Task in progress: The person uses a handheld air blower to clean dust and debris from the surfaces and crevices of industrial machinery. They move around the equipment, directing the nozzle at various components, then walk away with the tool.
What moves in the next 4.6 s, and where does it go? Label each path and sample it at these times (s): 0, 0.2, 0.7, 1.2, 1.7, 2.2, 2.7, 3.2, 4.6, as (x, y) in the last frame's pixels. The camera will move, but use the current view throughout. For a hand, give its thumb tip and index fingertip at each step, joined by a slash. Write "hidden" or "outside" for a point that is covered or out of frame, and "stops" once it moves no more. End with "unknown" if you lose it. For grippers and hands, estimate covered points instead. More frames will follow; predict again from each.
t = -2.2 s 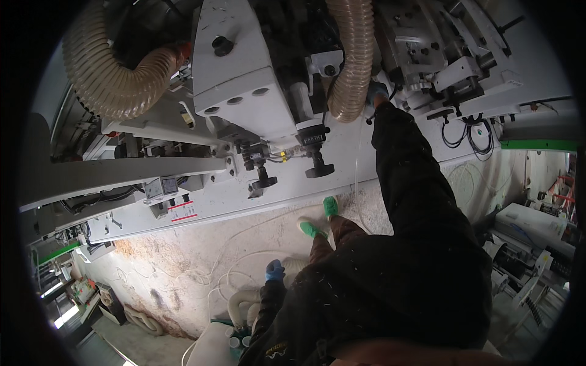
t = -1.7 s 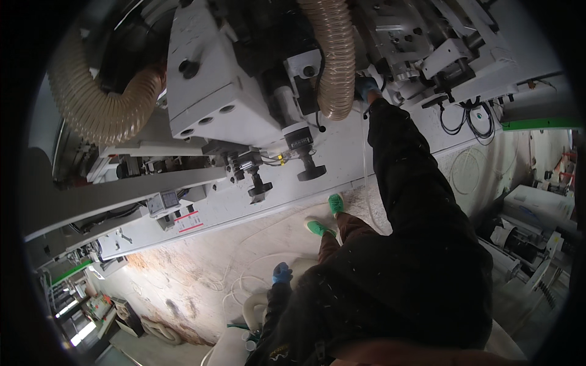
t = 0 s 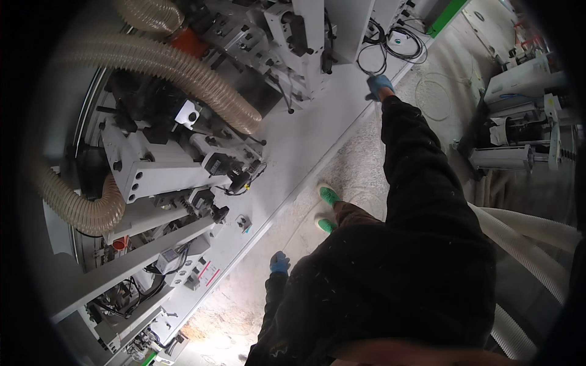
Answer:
air blow gun with orange trigger and hose: (372, 84) (401, 101) (399, 72) (430, 30) (418, 52) (393, 82) (367, 86) (313, 157) (255, 151)
left hand: (280, 252)/(281, 252) (286, 247)/(286, 248) (291, 213)/(291, 215) (312, 168)/(309, 168) (316, 163)/(314, 166) (331, 154)/(328, 158) (321, 182)/(318, 183) (308, 238)/(308, 239) (292, 268)/(295, 266)
right hand: (361, 78)/(369, 88) (394, 98)/(398, 101) (392, 67)/(396, 76) (430, 29)/(433, 37) (415, 51)/(421, 58) (387, 80)/(392, 84) (364, 96)/(371, 94) (307, 160)/(320, 161) (247, 146)/(258, 155)

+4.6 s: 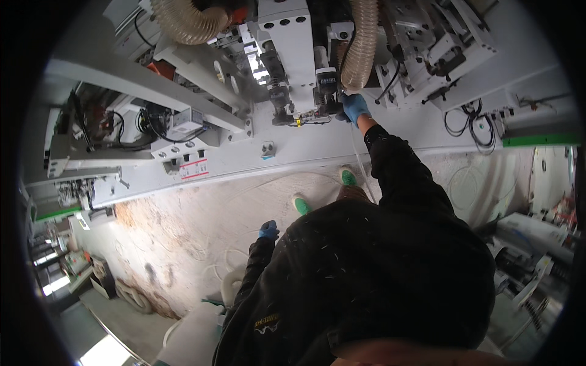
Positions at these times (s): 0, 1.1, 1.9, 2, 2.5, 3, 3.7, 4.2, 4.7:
air blow gun with orange trigger and hose: (342, 102) (265, 163) (283, 109) (280, 106) (288, 94) (281, 106) (257, 161) (377, 160) (399, 117)
left hand: (275, 219)/(276, 220) (231, 230)/(236, 234) (221, 235)/(223, 236) (219, 240)/(219, 240) (217, 241)/(218, 240) (218, 243)/(219, 243) (226, 240)/(229, 240) (225, 224)/(227, 225) (248, 199)/(248, 199)
right hand: (341, 93)/(341, 108) (256, 157)/(270, 162) (277, 107)/(282, 114) (277, 102)/(282, 110) (284, 94)/(287, 97) (275, 103)/(277, 111) (251, 155)/(261, 163) (375, 158)/(374, 163) (400, 117)/(397, 127)

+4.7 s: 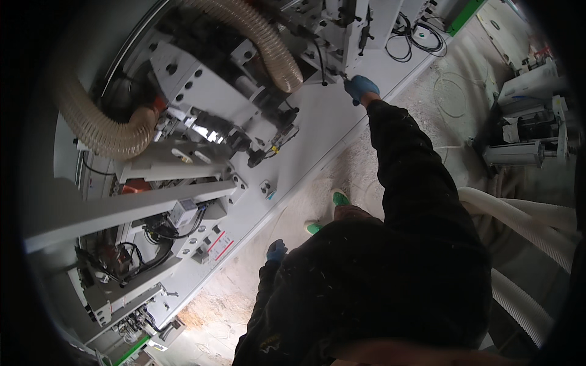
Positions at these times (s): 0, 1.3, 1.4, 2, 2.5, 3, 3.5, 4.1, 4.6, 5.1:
air blow gun with orange trigger and hose: (348, 82) (303, 2) (293, 1) outside hidden hidden outside (305, 179) (317, 199) (356, 239)
left hand: (280, 241)/(280, 240) (284, 224)/(285, 224) (286, 229)/(286, 229) (288, 233)/(287, 234) (292, 228)/(288, 227) (286, 214)/(288, 217) (282, 215)/(284, 221) (304, 183)/(322, 186) (326, 198)/(331, 181) (355, 249)/(355, 235)
right hand: (349, 82)/(354, 92) (314, 18)/(312, 16) (304, 15)/(304, 14) outside unknown

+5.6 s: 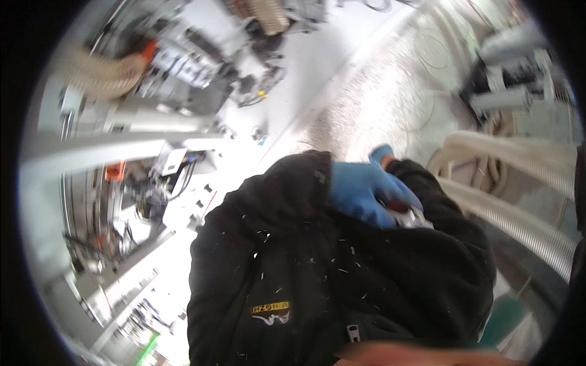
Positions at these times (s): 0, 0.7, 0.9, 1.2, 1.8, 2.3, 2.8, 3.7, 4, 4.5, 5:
air blow gun with orange trigger and hose: (407, 215) (255, 220) (246, 210) (275, 202) (253, 260) (285, 142) (290, 123) (269, 174) (295, 219) (375, 135) (326, 113)
left hand: (393, 224)/(412, 209) (250, 231)/(257, 223) (237, 223)/(253, 208) (267, 215)/(283, 199) (231, 254)/(262, 247) (286, 152)/(287, 139) (257, 142)/(277, 131) (278, 212)/(273, 212) (283, 202)/(277, 201) (292, 231)/(289, 232) (283, 218)/(283, 218)
right hand: (375, 161)/(375, 162) (379, 169)/(381, 167) (374, 168)/(375, 166) (368, 159)/(370, 157) (382, 166)/(383, 164) (302, 157)/(294, 133) (289, 128)/(283, 125) (274, 178)/(276, 169) (306, 217)/(306, 209) (371, 154)/(372, 149) (321, 113)/(325, 119)

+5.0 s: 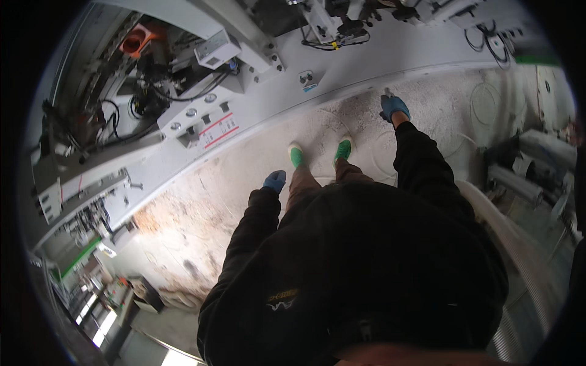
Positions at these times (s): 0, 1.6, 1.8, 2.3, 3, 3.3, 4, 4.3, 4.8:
air blow gun with orange trigger and hose: (386, 99) (494, 78) (462, 73) (515, 75) (522, 40) hidden (490, 44) (454, 7) (367, 82)
left hand: (283, 173)/(282, 172) (333, 151)/(331, 149) (335, 142)/(333, 137) (390, 115)/(382, 112) (427, 92)/(423, 92) (427, 97)/(421, 96) (418, 100)/(414, 100) (371, 134)/(368, 134) (367, 176)/(365, 175)
right hand: (382, 97)/(381, 104) (488, 74)/(489, 75) (462, 74)/(462, 78) (511, 73)/(513, 72) (522, 37)/(519, 38) unknown

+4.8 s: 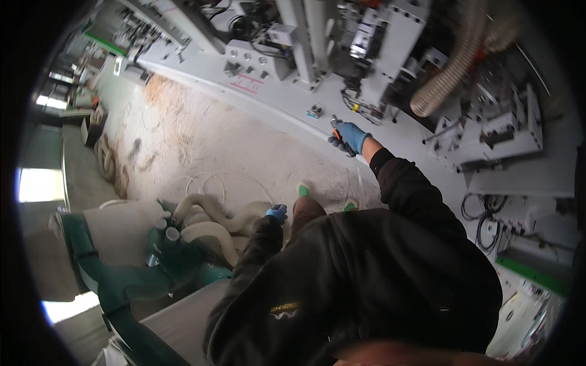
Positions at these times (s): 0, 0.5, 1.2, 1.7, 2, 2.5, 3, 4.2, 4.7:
air blow gun with orange trigger and hose: (337, 131) (233, 106) (220, 51) (218, 29) (242, 14) outside outside (193, 6) (207, 63)
left hand: (284, 205)/(285, 205) (239, 219)/(242, 219) (203, 155)/(207, 155) (178, 167)/(181, 168) (166, 138)/(171, 140) (178, 127)/(181, 129) (182, 118)/(185, 120) (159, 128)/(161, 131) (168, 111)/(171, 113)
right hand: (334, 122)/(334, 135) (230, 101)/(232, 108) (218, 46)/(213, 54) (219, 24)/(216, 30) (245, 7)/(239, 13) outside outside (191, 3)/(194, 10) (210, 61)/(205, 66)

